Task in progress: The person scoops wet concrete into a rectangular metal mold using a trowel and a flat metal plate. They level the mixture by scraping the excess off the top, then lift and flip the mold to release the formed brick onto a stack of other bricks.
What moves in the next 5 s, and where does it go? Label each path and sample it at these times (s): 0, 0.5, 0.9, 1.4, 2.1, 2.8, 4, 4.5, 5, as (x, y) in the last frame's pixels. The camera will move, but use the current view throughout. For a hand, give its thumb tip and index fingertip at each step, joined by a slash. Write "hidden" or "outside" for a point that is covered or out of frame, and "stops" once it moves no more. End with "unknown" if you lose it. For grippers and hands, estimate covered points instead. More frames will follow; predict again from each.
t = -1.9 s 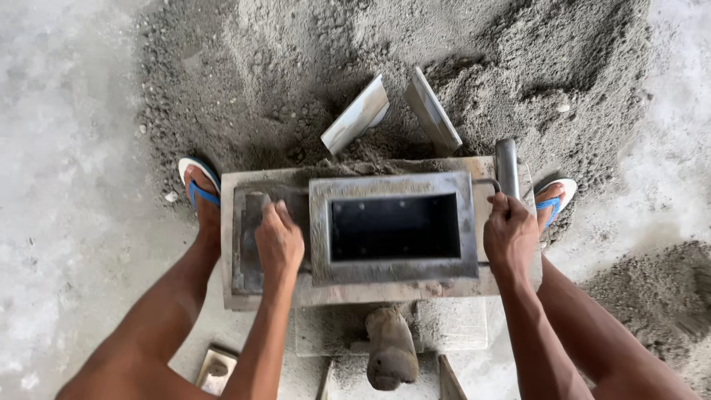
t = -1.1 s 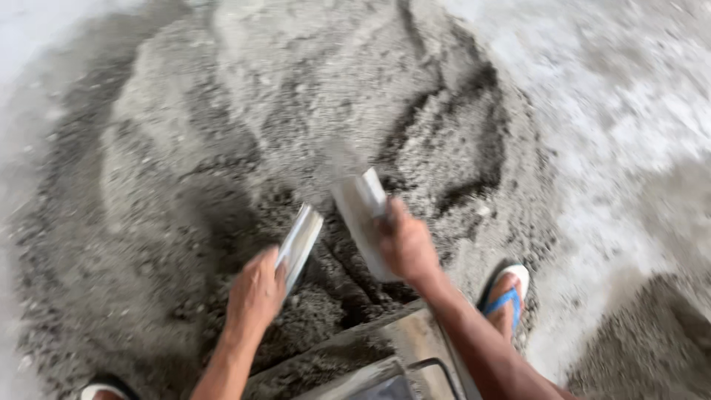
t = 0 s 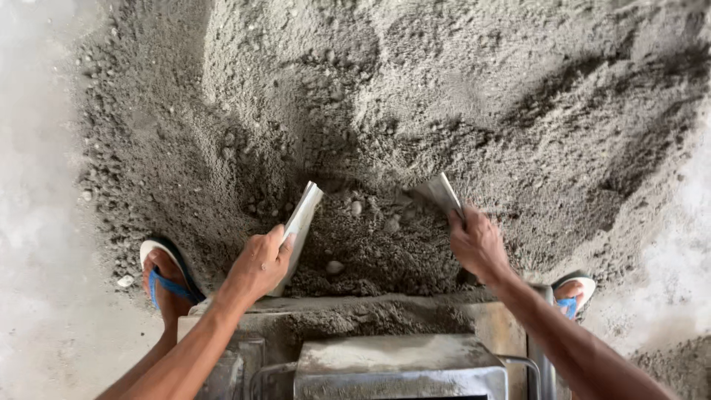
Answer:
metal scoop plate with folded edge: (295, 233) (329, 210) (338, 259) (362, 357) (407, 387) (305, 219) outside outside outside
wide metal scoop plate: (443, 202) (429, 201) (516, 227) outside outside (412, 277) outside outside outside
left hand: (291, 248)/(288, 241) (331, 247)/(328, 250) (342, 344)/(339, 346) outside outside (291, 250)/(286, 230) outside outside outside
right hand: (449, 222)/(453, 238) (436, 228)/(432, 225) (510, 286)/(492, 270) outside outside (421, 274)/(410, 262) outside outside outside

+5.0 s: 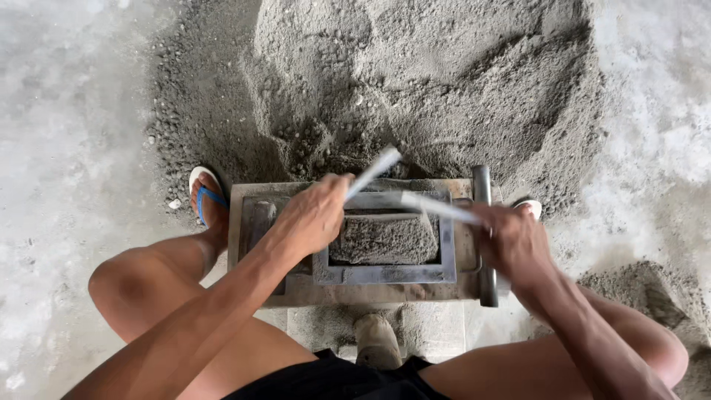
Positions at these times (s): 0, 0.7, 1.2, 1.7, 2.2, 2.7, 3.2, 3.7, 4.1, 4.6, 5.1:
metal scoop plate with folded edge: (368, 177) (362, 193) (276, 190) (361, 113) (364, 139) stops
wide metal scoop plate: (444, 209) (423, 287) (527, 221) (430, 107) (419, 131) stops
wooden press block with handle: hidden hidden hidden hidden hidden hidden outside (143, 380) (174, 288) (414, 232) (410, 237)
steel pipe: (484, 236) (484, 236) (484, 236) (484, 236) (484, 236) (484, 236) hidden hidden hidden (488, 235) (547, 217)
left hand: (335, 212)/(347, 194) (340, 227)/(355, 193) (268, 231)/(267, 208) (354, 129)/(353, 122) (294, 182)/(295, 186) (261, 221)/(247, 199) (190, 359)/(166, 344) (172, 370)/(152, 351) (260, 262)/(238, 243) (458, 260)/(427, 227) (452, 261)/(425, 230)
right hand: (480, 238)/(467, 225) (469, 297)/(446, 286) (532, 245)/(539, 268) (440, 123)/(442, 122) (482, 200)/(481, 198) (473, 227)/(478, 212) (104, 346)/(125, 350) (114, 350)/(103, 334) (412, 198)/(413, 201) (476, 222)/(493, 222) (548, 196)/(532, 207)

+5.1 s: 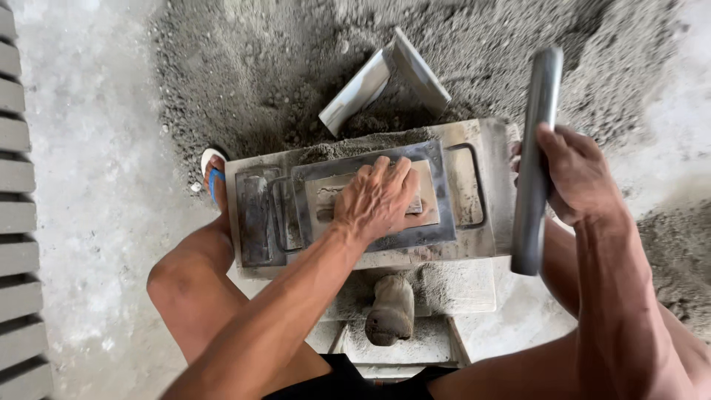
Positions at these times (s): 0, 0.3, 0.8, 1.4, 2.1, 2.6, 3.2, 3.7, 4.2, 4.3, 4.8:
wooden press block with handle: (372, 202) (355, 228) (347, 217) (348, 218) (354, 215) (360, 211) (136, 234) (195, 359) (207, 344) (210, 341) (226, 321)
steel pipe: (537, 161) (433, 233) (380, 271) (424, 220) (416, 283) (460, 221) (467, 215) stops
left hand: (433, 223)/(402, 192) (378, 251)/(351, 176) (330, 257)/(318, 194) (329, 258)/(319, 199) (337, 256)/(318, 194) (388, 238)/(372, 198) (189, 243)/(152, 201) (221, 354)/(200, 340) (163, 214)/(162, 190) (269, 195)/(265, 165) (320, 248)/(302, 216)
right hand: (545, 135)/(529, 151) (402, 244)/(429, 233) (348, 249)/(358, 273) (378, 240)/(374, 263) (396, 256)/(383, 287) (480, 250)/(481, 254) (177, 245)/(125, 207) (201, 348)/(192, 329) (249, 258)/(247, 235) (364, 231)/(369, 209) (305, 204)/(308, 163)

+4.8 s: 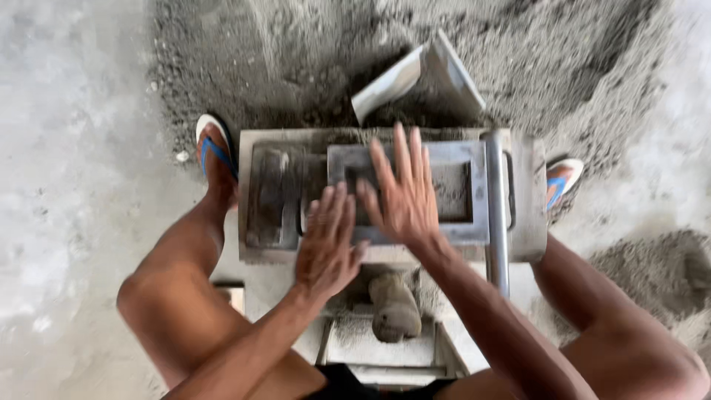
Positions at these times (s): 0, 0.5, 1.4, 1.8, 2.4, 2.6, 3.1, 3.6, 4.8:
thin flat rectangular metal sheet: hidden hidden (589, 396) outside outside (572, 247) (570, 146) (420, 222) (483, 203)
left hand: (367, 239)/(353, 203) outside outside outside (625, 230)/(613, 197) (431, 193)/(424, 162) (361, 198)/(364, 166) (345, 201)/(348, 170) (337, 205)/(341, 168)
right hand: (362, 191)/(375, 147) outside (582, 383)/(575, 379) outside outside (564, 278)/(573, 285) (581, 176)/(586, 169) (417, 228)/(465, 197) (480, 213)/(496, 211)

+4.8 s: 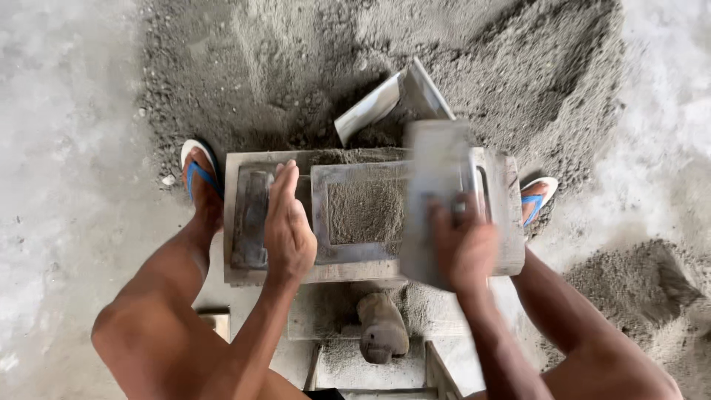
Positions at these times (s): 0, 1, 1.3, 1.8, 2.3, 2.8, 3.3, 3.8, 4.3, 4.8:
thin flat rectangular metal sheet: (438, 204) (478, 157) (438, 163) (354, 221) (435, 199) (477, 176) outside outside outside hidden
left hand: (295, 210)/(299, 175) (346, 203)/(348, 174) (339, 199)/(342, 170) (259, 217)/(264, 181) (338, 207)/(335, 175) (344, 206)/(341, 173) (654, 236)/(661, 218) outside (492, 233)/(490, 226) (271, 212)/(234, 217)
right hand: (434, 213)/(450, 211) (469, 180)/(484, 167) (430, 187)/(443, 172) (359, 219)/(379, 228) (435, 210)/(466, 215) (472, 193)/(500, 188) outside outside (501, 236)/(497, 236) (330, 240)/(324, 224)

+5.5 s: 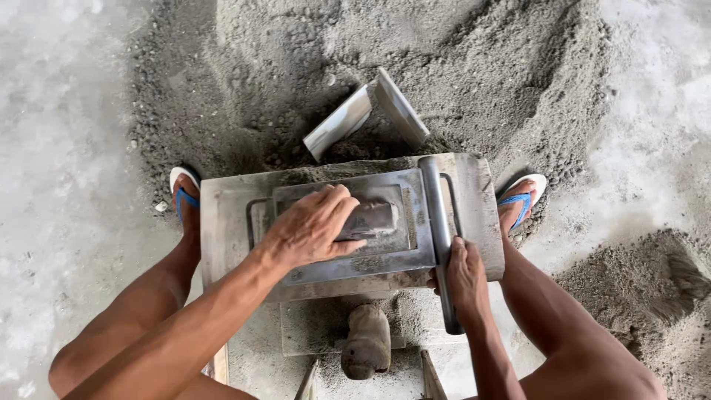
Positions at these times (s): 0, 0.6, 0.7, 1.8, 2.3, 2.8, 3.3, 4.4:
steel pipe: (441, 244) (439, 244) (441, 255) (363, 269) (372, 269) (374, 273) (371, 272) (482, 245)
dark metal press lid with handle: (355, 220) (359, 223) (360, 222) (338, 225) (345, 226) (347, 223) (350, 224) (352, 228)
left hand: (364, 250)/(351, 214) (377, 248)/(366, 214) (380, 248)/(368, 208) (328, 274)/(306, 212) (328, 274)/(308, 214) (325, 269)/(307, 212) (329, 275)/(310, 214) (259, 199)/(253, 203)
right hand: (461, 246)/(452, 252) (463, 238)/(454, 237) (467, 255)/(465, 248) (346, 232)/(367, 193) (343, 237)/(352, 272) (349, 239)/(352, 278) (344, 268)/(367, 270) (458, 236)/(464, 254)

